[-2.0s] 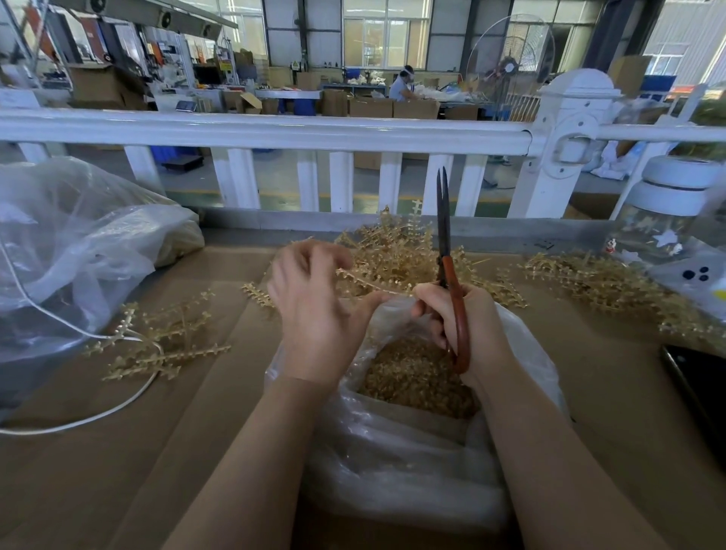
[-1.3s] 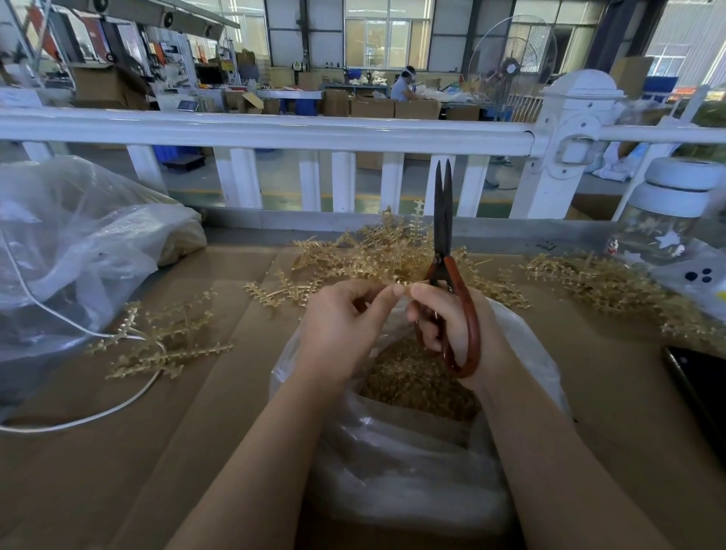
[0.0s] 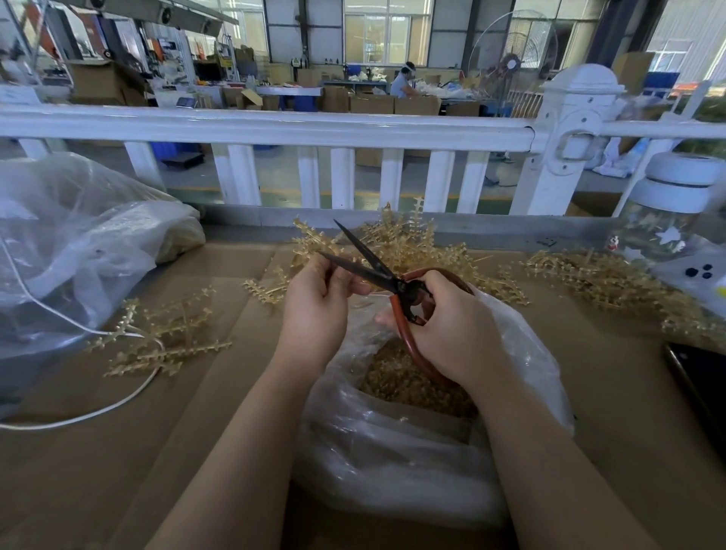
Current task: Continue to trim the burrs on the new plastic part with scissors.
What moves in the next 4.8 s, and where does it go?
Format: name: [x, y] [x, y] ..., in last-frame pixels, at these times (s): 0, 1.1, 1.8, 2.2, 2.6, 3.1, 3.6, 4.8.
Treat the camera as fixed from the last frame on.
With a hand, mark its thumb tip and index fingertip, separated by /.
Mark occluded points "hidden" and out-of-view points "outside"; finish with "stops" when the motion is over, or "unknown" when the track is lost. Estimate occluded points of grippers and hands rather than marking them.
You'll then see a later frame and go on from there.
red-handled scissors: [403, 289] [401, 291] [400, 291] [401, 291] [400, 292] [415, 273] [417, 269] [406, 284]
golden plastic sprig: [335, 259] [331, 254] [339, 264] [341, 265] [341, 264] [374, 284] [383, 283] [354, 268]
left hand: [340, 268]/[356, 270] [337, 271]/[354, 271] [349, 278]/[356, 287] [350, 281]/[362, 288] [352, 276]/[361, 286] [377, 289]/[385, 301] [393, 281]/[364, 301] [356, 262]/[356, 280]
right hand: [375, 312]/[403, 291] [374, 309]/[405, 295] [373, 309]/[403, 297] [373, 312]/[406, 302] [370, 313]/[397, 297] [384, 287]/[398, 298] [391, 292]/[395, 295] [378, 307]/[400, 293]

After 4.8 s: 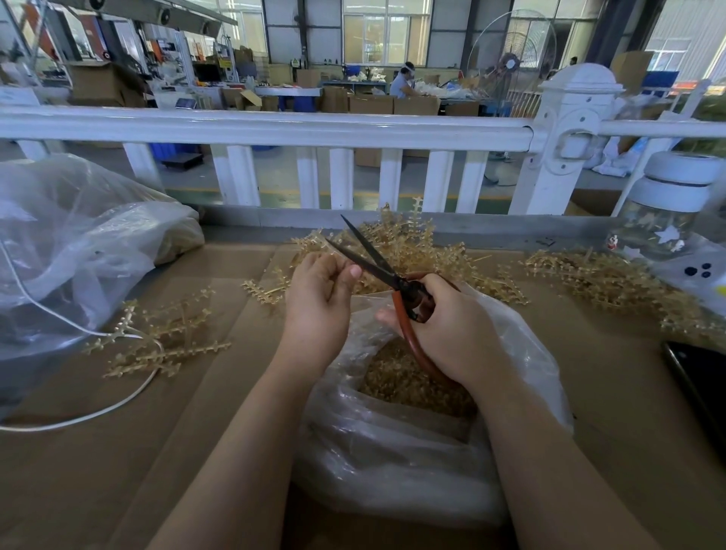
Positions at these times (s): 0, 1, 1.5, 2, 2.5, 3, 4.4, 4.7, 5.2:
golden plastic sprig: [352, 270] [350, 272] [355, 277] [345, 279] [347, 280] [346, 281] [353, 289] [356, 288] [359, 288]
left hand: [354, 263]/[354, 282] [359, 267]/[356, 280] [366, 283]/[369, 289] [344, 266]/[350, 265] [348, 270]/[348, 276] [346, 264]/[343, 272] [344, 264]/[353, 266] [348, 264]/[360, 265] [352, 266]/[365, 263]
right hand: [376, 309]/[399, 294] [369, 318]/[397, 305] [371, 314]/[399, 299] [373, 312]/[395, 298] [377, 310]/[399, 295] [375, 312]/[394, 297] [380, 308]/[398, 307] [382, 305]/[399, 308] [388, 304]/[407, 314]

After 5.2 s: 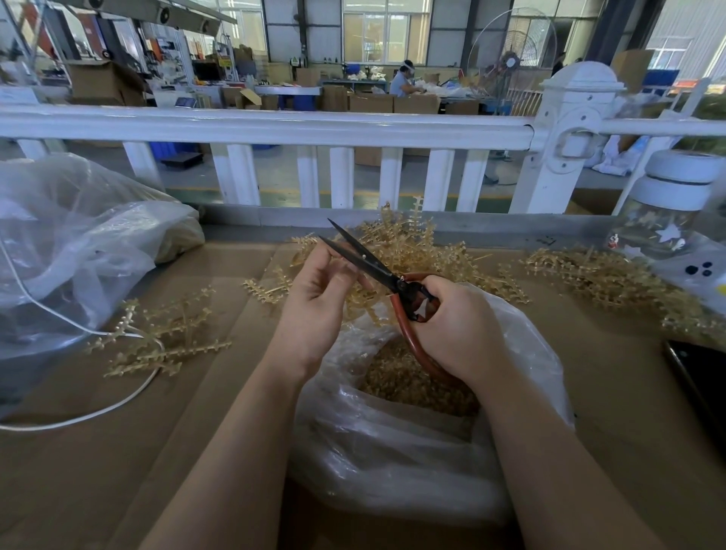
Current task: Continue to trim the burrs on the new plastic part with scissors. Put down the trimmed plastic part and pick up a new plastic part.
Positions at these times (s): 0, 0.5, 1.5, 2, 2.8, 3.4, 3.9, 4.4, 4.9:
red-handled scissors: [400, 287] [404, 285] [413, 280] [408, 282] [406, 285] [404, 287] [403, 287] [430, 264] [448, 255]
golden plastic sprig: [361, 287] [360, 287] [182, 309] [159, 326] stops
golden plastic sprig: [269, 290] [269, 290] [269, 290] [269, 290] [296, 301] [300, 306] [282, 274] [355, 265] [361, 270]
left hand: [354, 264]/[366, 261] [350, 261]/[358, 263] [130, 299]/[134, 296] [226, 272]/[208, 249] [308, 304]/[285, 301] [284, 311]/[276, 310] [268, 281]/[258, 282] [332, 250]/[344, 240] [341, 257]/[353, 250]
right hand: [390, 303]/[409, 312] [393, 299]/[407, 306] [404, 290]/[418, 301] [398, 294]/[414, 302] [397, 297]/[413, 307] [395, 298]/[411, 308] [394, 298]/[415, 314] [398, 281]/[401, 300] [413, 270]/[413, 289]

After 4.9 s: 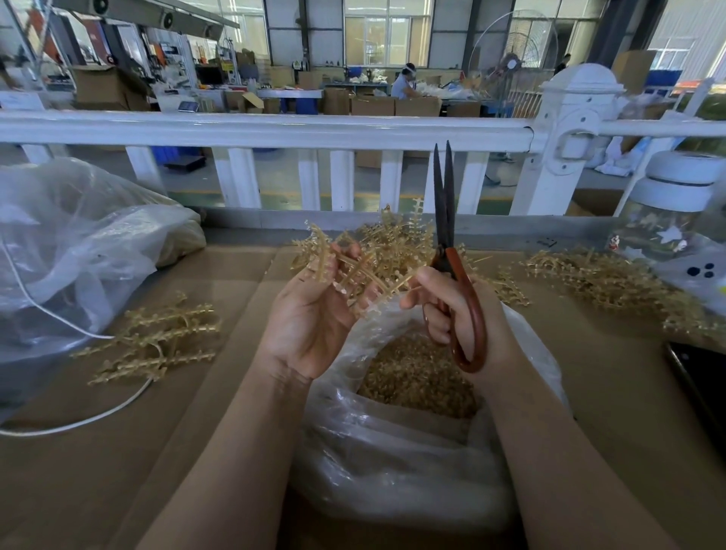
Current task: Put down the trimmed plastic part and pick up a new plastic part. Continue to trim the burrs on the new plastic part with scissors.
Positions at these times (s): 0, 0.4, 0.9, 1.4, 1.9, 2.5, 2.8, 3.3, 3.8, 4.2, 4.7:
red-handled scissors: [447, 255] [462, 251] [461, 252] [447, 258] [466, 253] [443, 260] [438, 261] [433, 258] [399, 289] stops
golden plastic sprig: [357, 270] [366, 277] [385, 304] [375, 304] [382, 288] [372, 284] [367, 284] [346, 271] [312, 260] stops
left hand: [339, 258]/[352, 251] [353, 262]/[365, 248] [383, 286]/[390, 281] [373, 275]/[378, 255] [367, 255]/[335, 258] [398, 297]/[393, 294] [408, 308]/[399, 299] [381, 283]/[374, 279] [351, 267]/[332, 266] [351, 272]/[347, 267] [349, 271]/[344, 269]
right hand: [412, 271]/[411, 290] [421, 272]/[420, 286] [420, 277]/[418, 279] [413, 275]/[408, 287] [424, 269]/[418, 279] [400, 281]/[401, 287] [397, 283]/[401, 289] [396, 277]/[404, 284] [368, 315]/[390, 299] [364, 319]/[388, 298] [366, 322]/[387, 295]

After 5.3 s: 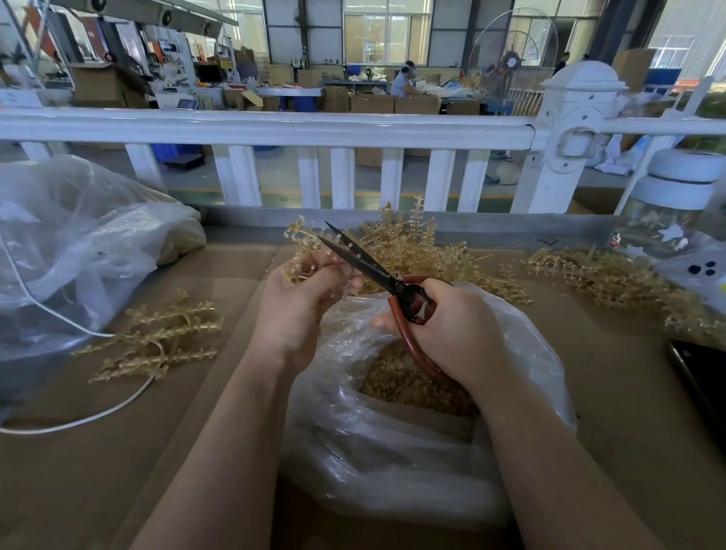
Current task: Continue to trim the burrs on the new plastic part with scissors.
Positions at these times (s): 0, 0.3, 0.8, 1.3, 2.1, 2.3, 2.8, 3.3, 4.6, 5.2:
red-handled scissors: [400, 290] [399, 291] [399, 290] [400, 289] [402, 289] [400, 291] [402, 288] [411, 273] [411, 278] [402, 289]
golden plastic sprig: [320, 252] [317, 249] [326, 254] [329, 256] [332, 258] [335, 263] [331, 265] [367, 287] [347, 284] [353, 288]
left hand: [347, 272]/[348, 269] [338, 260]/[339, 263] [349, 266]/[352, 271] [352, 268]/[354, 272] [355, 269]/[345, 271] [350, 272]/[340, 275] [339, 262]/[334, 262] [388, 288]/[378, 278] [348, 261]/[348, 274] [351, 266]/[357, 274]
right hand: [369, 316]/[394, 293] [371, 317]/[392, 294] [370, 316]/[390, 290] [369, 317]/[391, 298] [374, 315]/[395, 297] [373, 317]/[390, 294] [373, 314]/[392, 298] [389, 298]/[395, 306] [383, 301]/[408, 292] [375, 313]/[399, 294]

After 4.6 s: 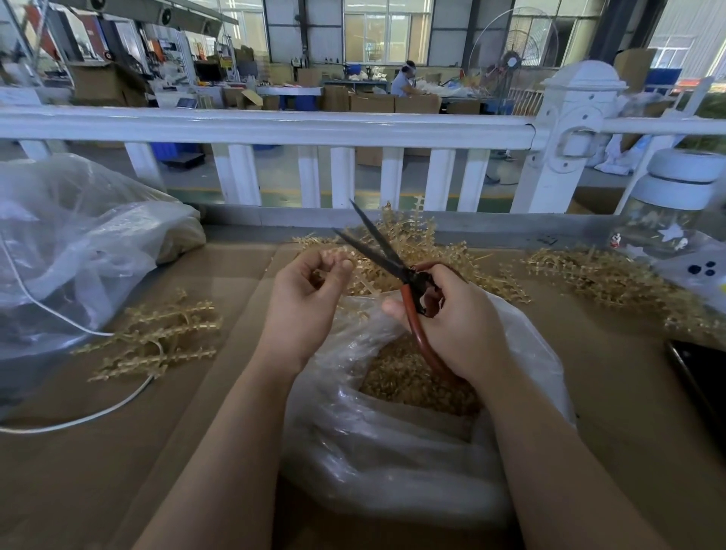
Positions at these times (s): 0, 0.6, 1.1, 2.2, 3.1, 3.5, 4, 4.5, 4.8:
red-handled scissors: [411, 278] [401, 289] [399, 290] [398, 292] [410, 278] [403, 286] stops
golden plastic sprig: [346, 284] [352, 288] [351, 289] [345, 293] [341, 293] [350, 294] [347, 298] stops
left hand: [347, 261]/[348, 273] [350, 265]/[356, 274] [351, 270]/[359, 276] [342, 271]/[347, 260] [334, 262]/[324, 259] [350, 272]/[352, 274] [347, 273]/[360, 272] stops
right hand: [382, 301]/[407, 292] [374, 313]/[398, 294] [372, 312]/[397, 293] [372, 315]/[392, 296] [380, 301]/[405, 290] [376, 306]/[407, 293] [374, 312]/[408, 302] [372, 311]/[403, 302] [372, 307]/[397, 297]

